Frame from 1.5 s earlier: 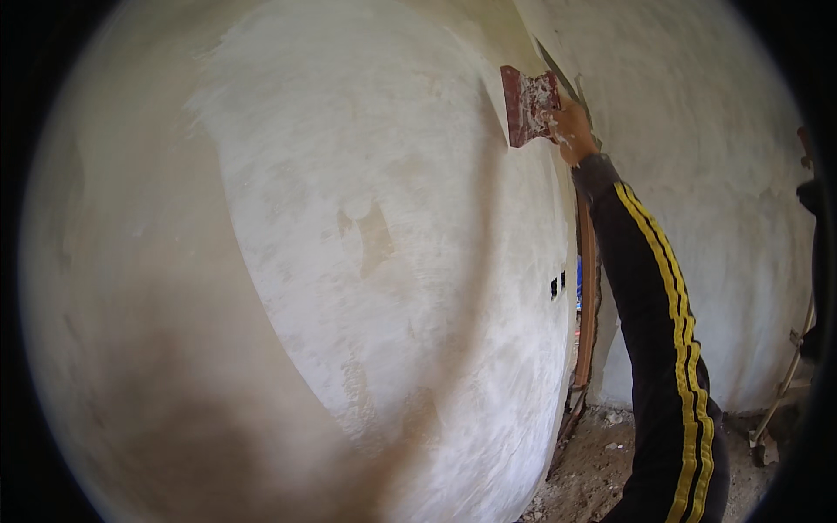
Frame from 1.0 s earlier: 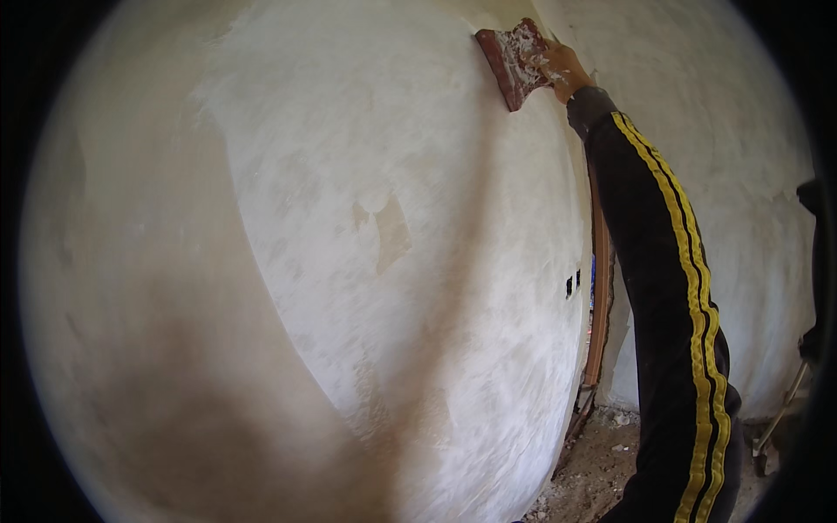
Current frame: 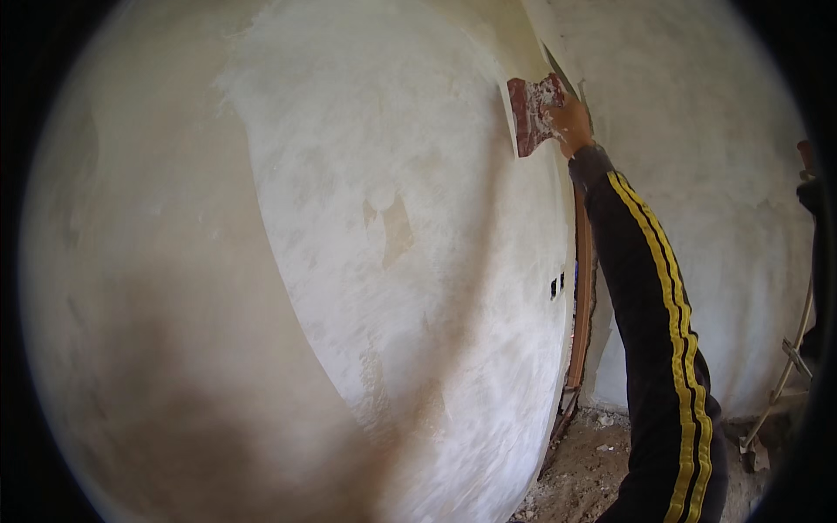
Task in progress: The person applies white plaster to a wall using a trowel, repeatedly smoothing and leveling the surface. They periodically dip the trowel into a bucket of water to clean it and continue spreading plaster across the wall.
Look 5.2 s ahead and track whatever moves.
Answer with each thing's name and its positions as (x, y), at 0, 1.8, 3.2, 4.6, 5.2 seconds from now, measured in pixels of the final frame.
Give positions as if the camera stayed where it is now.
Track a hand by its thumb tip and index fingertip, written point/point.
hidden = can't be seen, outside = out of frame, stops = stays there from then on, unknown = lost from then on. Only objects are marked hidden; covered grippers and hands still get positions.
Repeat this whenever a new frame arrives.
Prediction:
wide red plastic scraper: (534, 114) (539, 241) outside outside outside
small red plastic scraper: hidden (433, 518) outside outside outside
left hand: outside outside/(434, 516) outside outside outside
right hand: (542, 108)/(543, 100) (550, 250)/(553, 242) outside outside outside

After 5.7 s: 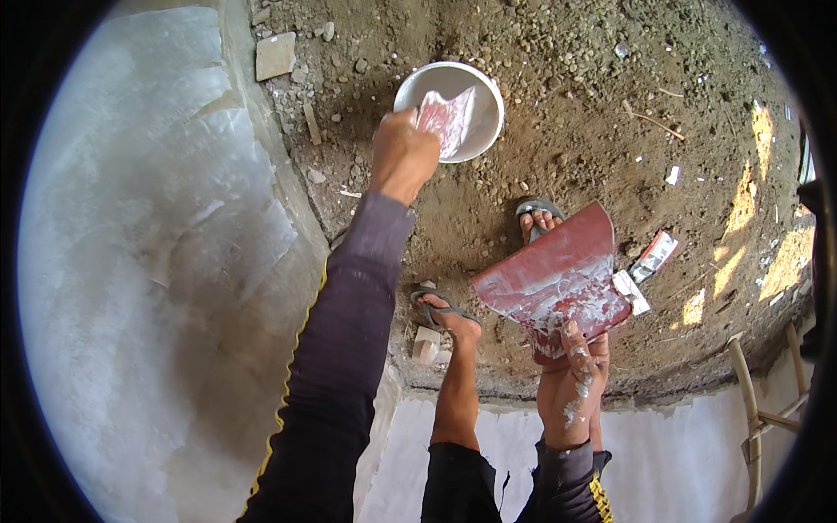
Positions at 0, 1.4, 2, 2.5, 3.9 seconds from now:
small red plastic scraper: (445, 122) hidden hidden hidden outside

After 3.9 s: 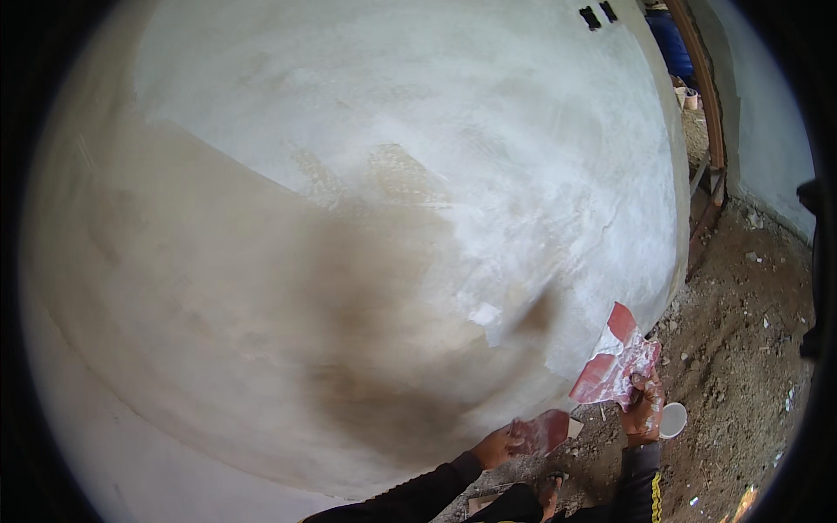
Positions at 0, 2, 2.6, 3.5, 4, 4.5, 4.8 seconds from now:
wide red plastic scraper: (616, 362) hidden (599, 353) (258, 125) (367, 244) (345, 56) (369, 188)
small red plastic scraper: (539, 433) (555, 466) (553, 462) (560, 452) stops
left hand: (522, 440)/(529, 428) (540, 485)/(543, 476) (539, 479)/(541, 470) (553, 472)/(554, 464) (548, 468)/(552, 456) (550, 465)/(551, 455) (546, 471)/(547, 463)

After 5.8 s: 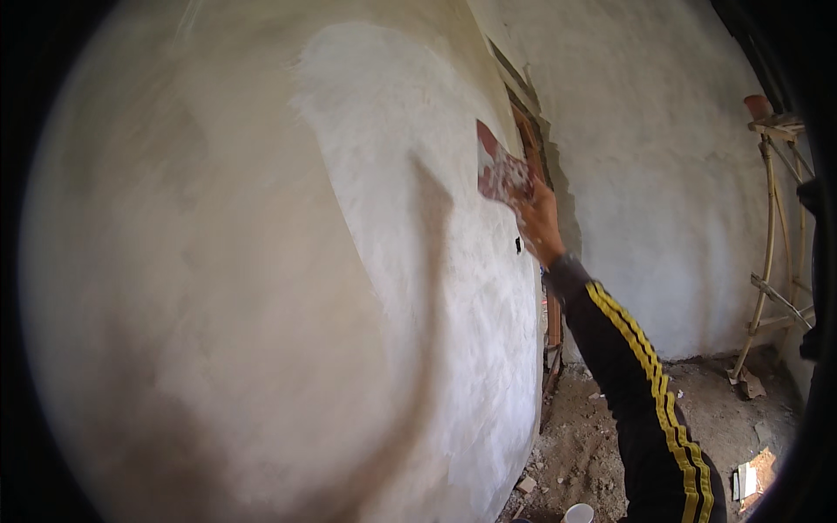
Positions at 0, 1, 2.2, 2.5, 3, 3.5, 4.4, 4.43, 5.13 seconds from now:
wide red plastic scraper: (501, 171) (446, 161) (472, 204) (446, 198) (433, 271) (456, 437) (467, 469) (469, 472) (485, 451)
right hand: (509, 190)/(507, 175) (449, 152)/(449, 150) (477, 201)/(477, 191) (454, 195)/(448, 185) (456, 282)/(451, 268) (481, 444)/(464, 438) (474, 472)/(473, 473) (475, 475)/(475, 476) (494, 450)/(492, 445)

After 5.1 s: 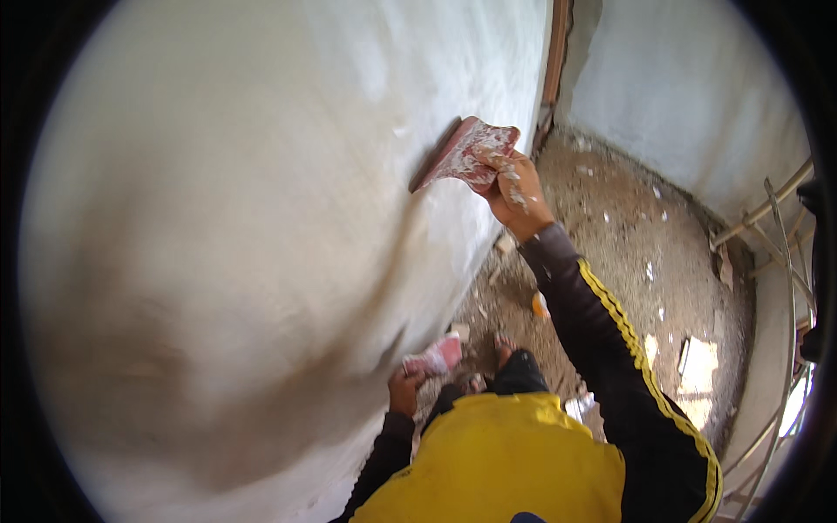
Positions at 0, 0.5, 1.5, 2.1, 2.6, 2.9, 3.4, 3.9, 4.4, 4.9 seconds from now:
wide red plastic scraper: (463, 153) outside (479, 275) (547, 372) (550, 373) (551, 368) (516, 325) (469, 244) (462, 267) (465, 265)
small red plastic scraper: (434, 357) (443, 345) (438, 373) (517, 319) (540, 303) (531, 318) (475, 384) (460, 403) (453, 399) (454, 394)
left hand: (422, 373)/(422, 365) (428, 361)/(428, 351) (428, 384)/(426, 372) (509, 326)/(507, 317) (533, 307)/(531, 299) (525, 322)/(520, 314) (472, 389)/(464, 385) (455, 410)/(451, 408) (452, 403)/(447, 400) (451, 398)/(446, 395)

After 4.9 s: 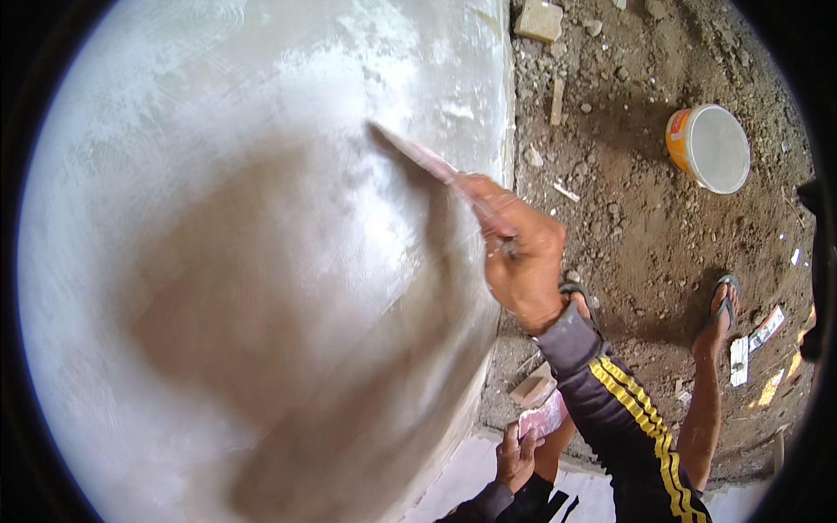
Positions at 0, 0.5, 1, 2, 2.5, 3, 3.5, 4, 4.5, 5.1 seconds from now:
wide red plastic scraper: (432, 167) (447, 252) (483, 221) (505, 247) (496, 323) (679, 368) (658, 393) (607, 415) (555, 434) (473, 399)
small red plastic scraper: (543, 416) (548, 409) (534, 421) (540, 412) (517, 421) (582, 277) (600, 224) (558, 243) (507, 296) (409, 364)
left hand: (533, 432)/(528, 421) (533, 432)/(529, 424) (526, 435)/(523, 426) (527, 433)/(523, 424) (505, 436)/(502, 429) (560, 314)/(552, 293) (590, 241)/(580, 224) (549, 255)/(549, 244) (490, 311)/(490, 285) (399, 376)/(403, 365)
right hand: (483, 206)/(465, 174) (496, 251)/(476, 236) (497, 243)/(497, 229) (508, 278)/(506, 253) (499, 318)/(500, 315) (683, 390)/(686, 376) (662, 420)/(658, 410) (609, 442)/(607, 433) (554, 459)/(562, 449) (481, 419)/(487, 409)

